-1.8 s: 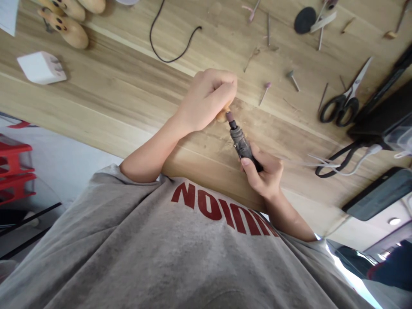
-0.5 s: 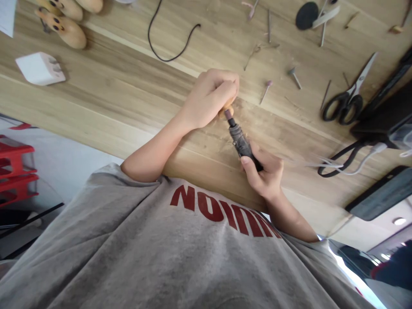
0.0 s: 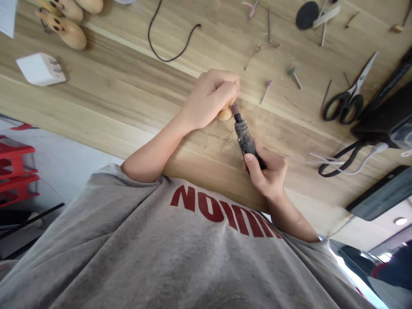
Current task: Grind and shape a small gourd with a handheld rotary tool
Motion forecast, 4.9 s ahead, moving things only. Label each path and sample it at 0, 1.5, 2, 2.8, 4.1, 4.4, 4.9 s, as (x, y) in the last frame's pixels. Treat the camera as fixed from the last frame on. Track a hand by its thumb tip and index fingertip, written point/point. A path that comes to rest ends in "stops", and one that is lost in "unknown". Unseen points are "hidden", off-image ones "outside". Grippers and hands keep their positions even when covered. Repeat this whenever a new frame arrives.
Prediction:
black handheld rotary tool: (246, 141) (242, 145) (245, 142) (241, 146) (244, 144) (239, 148) (242, 145)

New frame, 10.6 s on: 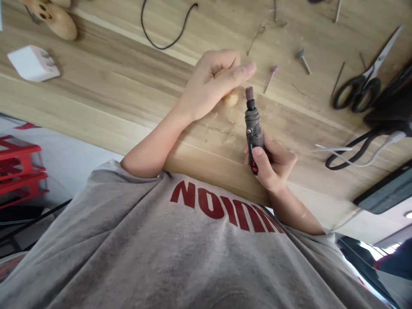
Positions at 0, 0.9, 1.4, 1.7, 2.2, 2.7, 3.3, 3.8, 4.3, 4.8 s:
black handheld rotary tool: (254, 133) (244, 139) (248, 137) (249, 135) (251, 134) (243, 140) (248, 136) (243, 140) (248, 136) (248, 134)
left hand: (249, 53)/(227, 92) (239, 73)/(231, 97) (237, 75)/(232, 95) (236, 74)/(229, 94) (245, 59)/(227, 89) (237, 74)/(232, 99) stops

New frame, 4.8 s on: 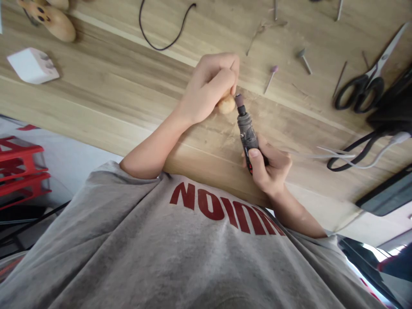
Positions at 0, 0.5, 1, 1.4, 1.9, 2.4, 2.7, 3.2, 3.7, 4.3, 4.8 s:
small tan gourd: (226, 102) (228, 101) (226, 102) (226, 102) (226, 102) (225, 101) (225, 101) (225, 99) (227, 87) (232, 99) (231, 99)
black handheld rotary tool: (248, 136) (245, 140) (248, 135) (248, 135) (248, 136) (247, 135) (248, 136) (243, 138) (245, 138) (239, 140) (239, 140)
left hand: (236, 76)/(230, 100) (234, 73)/(230, 99) (239, 72)/(229, 97) (241, 72)/(229, 95) (240, 70)/(228, 97) (241, 69)/(229, 92) (240, 69)/(229, 96) (240, 63)/(228, 94) (242, 47)/(225, 84) (243, 67)/(225, 98) (246, 67)/(226, 98)
right hand: (252, 151)/(238, 145) (248, 153)/(236, 149) (253, 149)/(239, 138) (252, 150)/(238, 142) (251, 150)/(237, 146) (251, 149)/(239, 139) (252, 151)/(238, 147) (249, 150)/(237, 149) (250, 152)/(240, 160) (246, 153)/(234, 151) (246, 153)/(240, 160)

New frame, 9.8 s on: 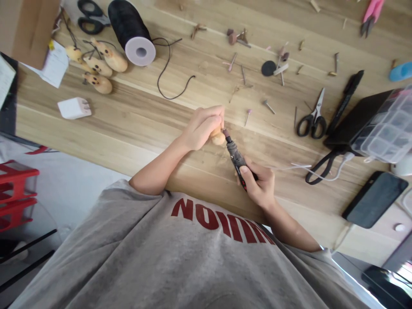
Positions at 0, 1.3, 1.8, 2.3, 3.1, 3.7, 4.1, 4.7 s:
small tan gourd: (218, 136) (223, 128) (223, 128) (224, 128) (230, 142) (224, 122) (225, 130) (223, 132)
black handheld rotary tool: (237, 158) (251, 154) (250, 154) (251, 155) (250, 155) (251, 155) (246, 155) (243, 156)
left hand: (225, 114)/(218, 132) (235, 107)/(229, 127) (229, 107)/(234, 123) (228, 109)/(237, 120) (245, 155)/(233, 140) (228, 96)/(236, 118) (226, 97)/(226, 130) (226, 100)/(226, 131)
right hand: (240, 168)/(237, 181) (255, 159)/(241, 168) (255, 159)/(240, 164) (255, 159)/(240, 163) (255, 160)/(241, 167) (255, 159)/(240, 164) (250, 163)/(236, 167) (247, 164)/(233, 164)

